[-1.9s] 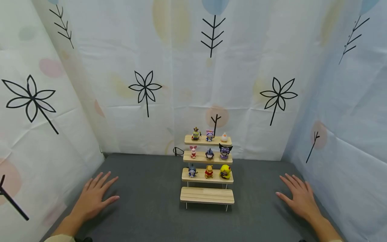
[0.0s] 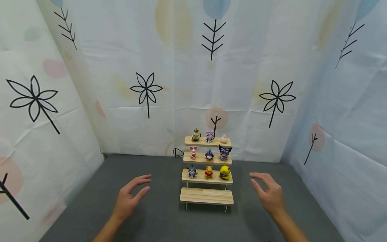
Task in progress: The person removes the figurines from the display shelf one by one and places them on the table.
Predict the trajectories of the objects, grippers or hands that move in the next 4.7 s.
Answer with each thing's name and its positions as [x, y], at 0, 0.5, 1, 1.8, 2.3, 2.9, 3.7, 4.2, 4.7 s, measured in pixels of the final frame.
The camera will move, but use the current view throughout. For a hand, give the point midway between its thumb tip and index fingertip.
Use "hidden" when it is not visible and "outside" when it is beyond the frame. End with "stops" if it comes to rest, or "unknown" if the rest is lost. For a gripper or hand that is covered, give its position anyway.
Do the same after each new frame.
yellow round figurine: [225, 173] [225, 173] [225, 173] [225, 171] [225, 171] [225, 172] [228, 169] [233, 159] [241, 150]
left hand: [147, 185] [161, 189] [173, 189] [184, 191] [186, 193] stops
right hand: [251, 178] [241, 177] [233, 172] [225, 169] [223, 171] [223, 172] [226, 169] [232, 160] [239, 150]

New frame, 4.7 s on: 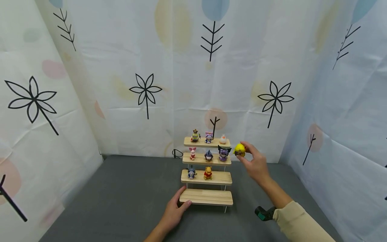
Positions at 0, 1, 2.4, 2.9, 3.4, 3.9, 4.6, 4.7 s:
yellow round figurine: [240, 150] [245, 157] [245, 172] stops
right hand: [238, 150] [244, 157] [244, 173] [245, 173] [247, 171] [248, 168] [242, 169] [240, 170]

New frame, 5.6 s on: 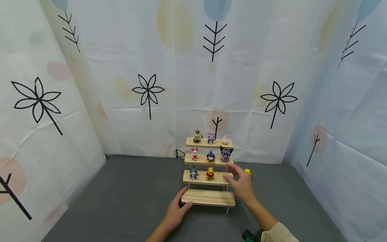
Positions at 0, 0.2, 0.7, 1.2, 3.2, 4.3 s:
Winnie the Pooh figurine: [210, 173] [210, 173] [210, 173] [210, 174] [221, 173] [245, 155]
right hand: [224, 171] [219, 170] [211, 170] [208, 171] [218, 171] [243, 154]

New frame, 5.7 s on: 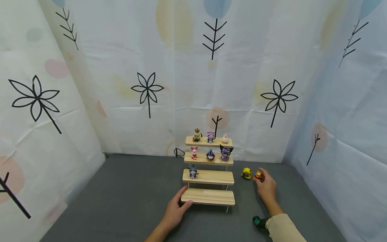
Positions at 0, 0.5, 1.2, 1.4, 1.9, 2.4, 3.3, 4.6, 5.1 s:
right hand: [257, 174] [260, 175] [262, 176] [263, 177] [261, 178] [253, 175] [223, 170] [192, 171] [189, 170]

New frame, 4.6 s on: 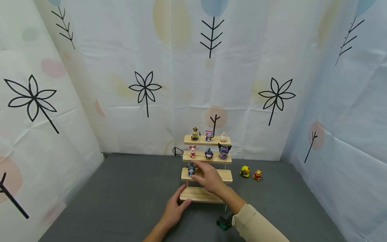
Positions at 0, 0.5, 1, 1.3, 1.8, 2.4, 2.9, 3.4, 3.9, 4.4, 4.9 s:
blue-gray Eeyore figurine: [192, 170] [191, 170] [191, 170] [192, 170] [198, 170] [212, 168] [228, 165] [239, 169] [243, 174] [242, 178] [240, 178]
right hand: [190, 170] [188, 169] [188, 169] [188, 169] [194, 168] [209, 166] [227, 164] [238, 166] [243, 173] [242, 177] [241, 179]

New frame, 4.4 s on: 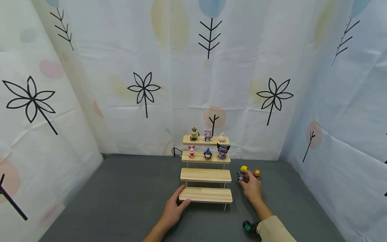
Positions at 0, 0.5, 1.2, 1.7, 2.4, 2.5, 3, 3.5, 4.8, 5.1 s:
right hand: [241, 177] [240, 178] [240, 180] [244, 182] [245, 173] [245, 170] [237, 155] [229, 147] [221, 151] [222, 151]

